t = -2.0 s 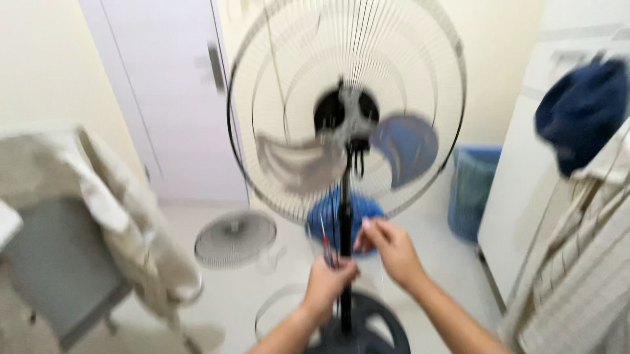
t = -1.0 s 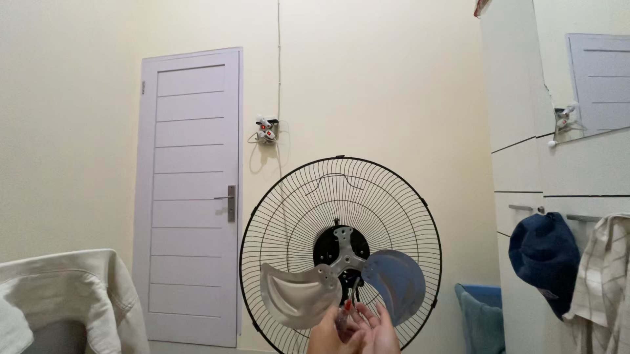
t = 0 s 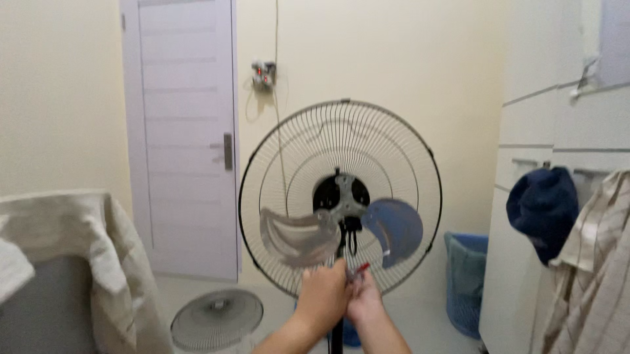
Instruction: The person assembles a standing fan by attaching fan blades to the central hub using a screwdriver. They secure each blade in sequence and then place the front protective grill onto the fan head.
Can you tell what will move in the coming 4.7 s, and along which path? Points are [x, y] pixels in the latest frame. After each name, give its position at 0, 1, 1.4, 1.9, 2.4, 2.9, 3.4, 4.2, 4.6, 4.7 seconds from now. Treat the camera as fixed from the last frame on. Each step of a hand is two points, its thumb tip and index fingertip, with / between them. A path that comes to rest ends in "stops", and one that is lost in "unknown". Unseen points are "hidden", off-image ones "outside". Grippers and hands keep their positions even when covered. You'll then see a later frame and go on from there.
screwdriver with clear and red handle: [360, 269] [340, 264] [306, 240] hidden hidden hidden hidden [326, 260] [342, 261] [348, 270]
left hand: [353, 286]/[344, 277] [339, 280]/[324, 276] [302, 249]/[291, 243] [305, 245]/[308, 245] [309, 246]/[314, 246] [310, 249]/[316, 248] [309, 245]/[316, 247] [315, 260]/[332, 277] [311, 265]/[305, 257] [301, 245]/[303, 240]
right hand: [368, 272]/[348, 269] [356, 274]/[350, 275] [345, 229]/[336, 243] [332, 232]/[327, 245] [333, 233]/[327, 245] [333, 233]/[324, 245] [334, 233]/[325, 245] [335, 244]/[335, 258] [348, 247]/[346, 263] [344, 255]/[345, 272]

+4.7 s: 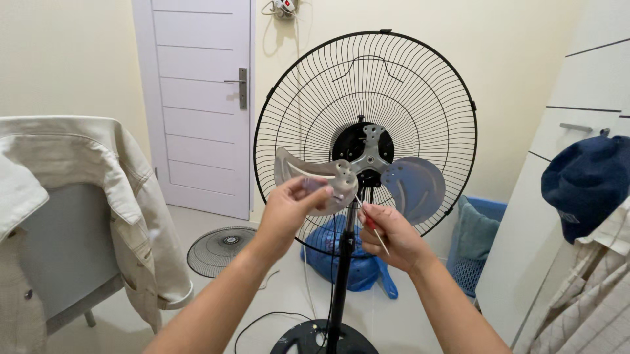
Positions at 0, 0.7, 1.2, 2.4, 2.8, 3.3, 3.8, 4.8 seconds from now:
screwdriver with clear and red handle: [369, 222] [360, 208] [357, 204] [353, 203] hidden hidden hidden hidden
left hand: [324, 192]/[326, 187] [343, 181]/[356, 189] [365, 214]/[369, 197] [351, 193]/[355, 207] [346, 204]/[346, 190] [334, 206]/[339, 202] [334, 202]/[340, 198] [352, 169]/[344, 182]
right hand: [367, 207]/[366, 224] [368, 200]/[365, 221] [374, 193]/[370, 225] [377, 202]/[368, 226] [364, 199]/[357, 206] [353, 196]/[351, 204] stops

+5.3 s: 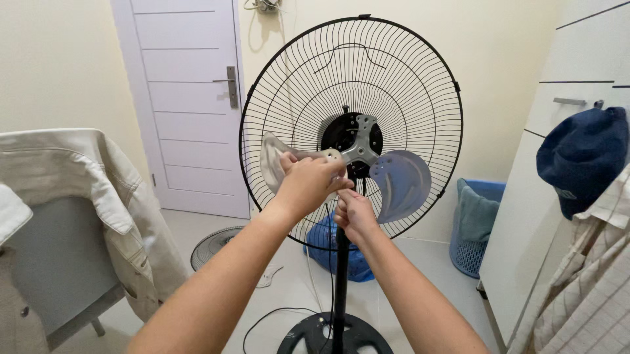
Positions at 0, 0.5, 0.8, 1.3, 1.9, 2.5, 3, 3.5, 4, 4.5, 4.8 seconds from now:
left hand: [351, 184]/[340, 175] [331, 178]/[327, 182] [334, 174]/[332, 179] [335, 172]/[333, 162] [338, 190]/[338, 149] [339, 176]/[337, 162] [342, 169]/[348, 144] [329, 173]/[330, 173] [338, 180]/[326, 169] [336, 174]/[340, 171] [342, 169]/[328, 163]

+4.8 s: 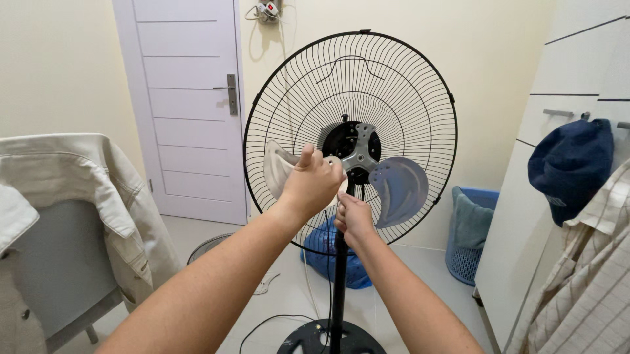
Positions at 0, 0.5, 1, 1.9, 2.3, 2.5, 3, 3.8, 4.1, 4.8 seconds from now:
left hand: [341, 175]/[327, 169] [332, 175]/[325, 178] [337, 178]/[323, 182] [334, 185]/[323, 194] [342, 190]/[329, 186] [337, 187]/[334, 181] [339, 192]/[335, 177] [336, 191]/[326, 188] [328, 190]/[324, 200] [329, 192]/[322, 201]
right hand: [342, 193]/[342, 202] [341, 194]/[340, 201] [342, 192]/[342, 201] [356, 194]/[348, 208] [346, 189]/[353, 182] [353, 189]/[356, 194] [350, 191]/[345, 203] [350, 192]/[345, 205] [349, 192]/[343, 205] [366, 206]/[342, 210]

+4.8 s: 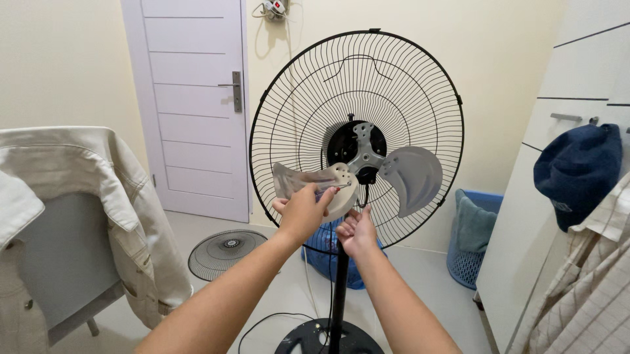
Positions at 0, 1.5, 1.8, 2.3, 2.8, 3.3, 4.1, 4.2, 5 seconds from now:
left hand: [335, 191]/[327, 200] [338, 182]/[338, 172] [337, 180]/[336, 172] [347, 174]/[346, 176] [341, 165]/[334, 174] [346, 167]/[333, 164] [349, 178]/[359, 161] [353, 176]/[356, 163] [348, 170]/[337, 176]
right hand: [370, 207]/[346, 210] [347, 185]/[344, 196] [347, 185]/[344, 196] [348, 192]/[349, 200] [348, 190]/[350, 199] [345, 186]/[342, 194] [346, 193]/[346, 199] [345, 194]/[346, 199] [346, 191]/[338, 192]

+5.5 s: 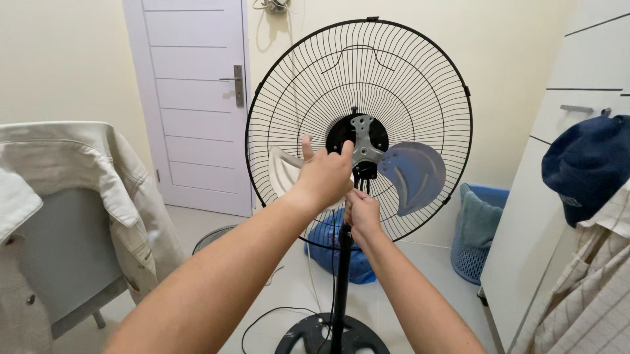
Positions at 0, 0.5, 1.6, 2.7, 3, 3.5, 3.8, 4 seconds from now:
left hand: [343, 175]/[344, 152] [347, 176]/[346, 172] [339, 177]/[336, 176] [346, 169]/[346, 166] [353, 181]/[337, 165] [344, 171]/[344, 171] [354, 175]/[354, 140] [353, 186]/[365, 152]

